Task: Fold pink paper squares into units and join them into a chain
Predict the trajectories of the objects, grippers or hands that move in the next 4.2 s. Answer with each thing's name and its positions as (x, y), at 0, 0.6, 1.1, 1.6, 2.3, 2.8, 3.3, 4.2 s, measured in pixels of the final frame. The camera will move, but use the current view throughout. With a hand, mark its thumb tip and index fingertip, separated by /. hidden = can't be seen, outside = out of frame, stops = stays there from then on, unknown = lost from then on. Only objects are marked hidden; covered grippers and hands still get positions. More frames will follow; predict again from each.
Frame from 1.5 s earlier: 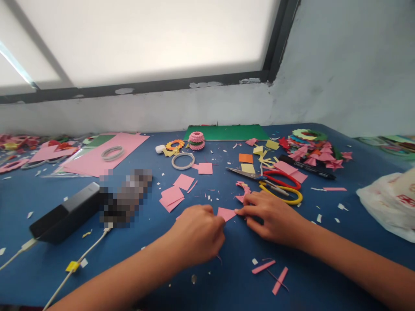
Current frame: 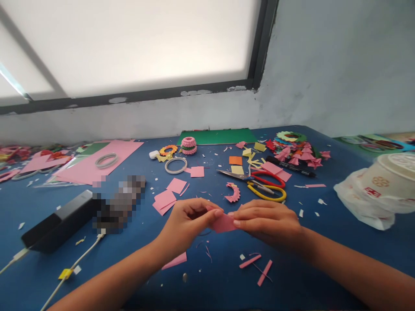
pink paper square: (224, 223) (230, 221) (229, 220) (225, 213) (229, 220) (232, 223) (226, 216) (224, 229)
left hand: (221, 211)/(222, 215) (227, 233)/(221, 191) (225, 220)/(224, 214) (225, 217)/(228, 215) (231, 225)/(225, 215) (232, 227)/(227, 220) (226, 219)/(226, 216) (215, 229)/(216, 230)
right hand: (243, 227)/(233, 230) (243, 226)/(232, 227) (240, 225)/(233, 205) (229, 218)/(226, 221) (224, 221)/(219, 203) (230, 227)/(216, 216) (229, 213)/(221, 196) (222, 225)/(220, 228)

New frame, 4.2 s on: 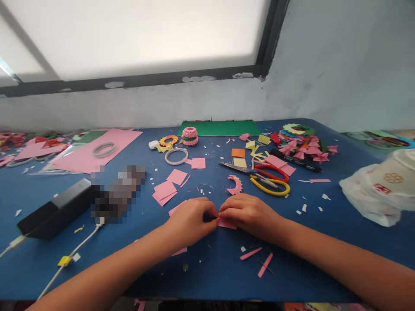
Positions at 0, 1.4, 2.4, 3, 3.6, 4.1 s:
pink paper square: (225, 222) (222, 223) (228, 224) (228, 222) (230, 220) (218, 172)
left hand: (216, 222)/(217, 222) (206, 231)/(210, 233) (209, 240)/(224, 227) (206, 240)/(213, 234) (234, 230)/(224, 220) (228, 180)/(218, 183)
right hand: (223, 218)/(221, 221) (237, 229)/(225, 229) (240, 235)/(223, 226) (240, 213)/(233, 214) (264, 177)/(263, 176) (259, 180)/(265, 178)

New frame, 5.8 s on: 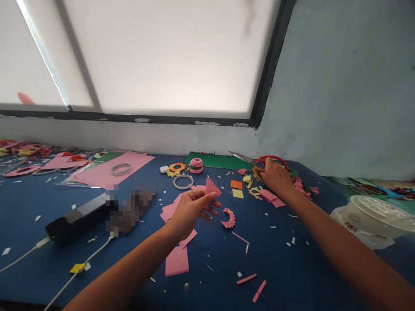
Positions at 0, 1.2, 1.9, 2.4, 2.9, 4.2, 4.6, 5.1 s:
pink paper square: (213, 188) (216, 190) (217, 191) (216, 191) (215, 193) (217, 195) (209, 206) (225, 224)
scissors with red and yellow handles: (259, 164) hidden (247, 236) (246, 235) (245, 236) (258, 207) (264, 201) (264, 204)
left hand: (220, 193)/(219, 199) (222, 194)/(224, 203) (223, 196)/(225, 209) (223, 197)/(226, 209) (222, 198)/(225, 209) (224, 198)/(224, 207) (224, 206)/(219, 208) (224, 219)/(232, 217)

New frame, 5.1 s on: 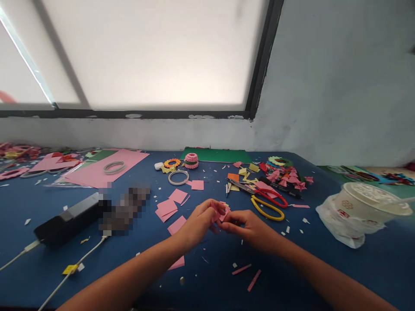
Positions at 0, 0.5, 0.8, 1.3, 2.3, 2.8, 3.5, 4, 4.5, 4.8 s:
pink paper square: (219, 218) (220, 221) (219, 230) (219, 235) (216, 235) (216, 235) (216, 235) (215, 234) (218, 236) (218, 238)
right hand: (222, 222)/(225, 232) (222, 218)/(219, 220) (223, 226)/(222, 229) (226, 232)/(222, 235) (223, 237)/(216, 238) (226, 238)/(219, 241) (226, 239)/(218, 241) (223, 240)/(222, 244) (225, 234)/(228, 242) (221, 237)/(222, 240)

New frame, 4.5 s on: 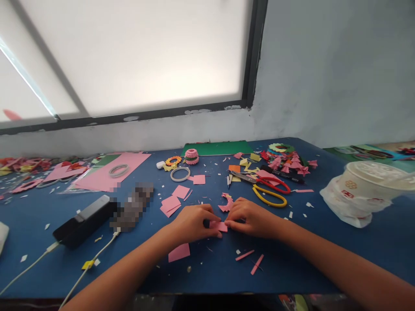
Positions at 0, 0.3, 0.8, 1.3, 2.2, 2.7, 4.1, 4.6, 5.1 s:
pink paper square: (219, 226) (220, 228) (219, 227) (217, 219) (226, 213) (229, 223) (224, 215) (225, 232) (225, 233)
left hand: (220, 234)/(220, 224) (221, 232)/(221, 226) (221, 231)/(220, 226) (222, 218)/(223, 219) (229, 219)/(222, 221) (227, 215)/(221, 218) (219, 210)/(218, 219) (217, 223)/(214, 226) (219, 229)/(218, 234)
right hand: (226, 224)/(229, 231) (222, 227)/(224, 230) (222, 228)/(223, 230) (221, 217)/(222, 206) (220, 214)/(219, 215) (229, 214)/(216, 211) (226, 206)/(223, 204) (226, 222)/(221, 217) (230, 230)/(225, 233)

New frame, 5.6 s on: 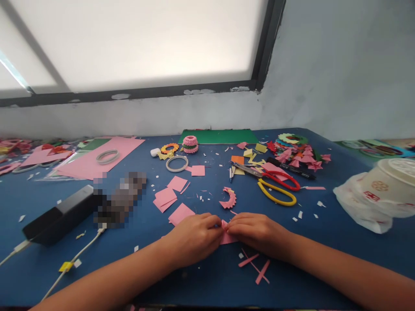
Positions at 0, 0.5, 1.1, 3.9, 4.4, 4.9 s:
left hand: (223, 235)/(222, 237) (223, 238)/(222, 239) (221, 237)/(222, 240) (228, 282)/(232, 241) (225, 243)/(221, 243) (221, 234)/(219, 239)

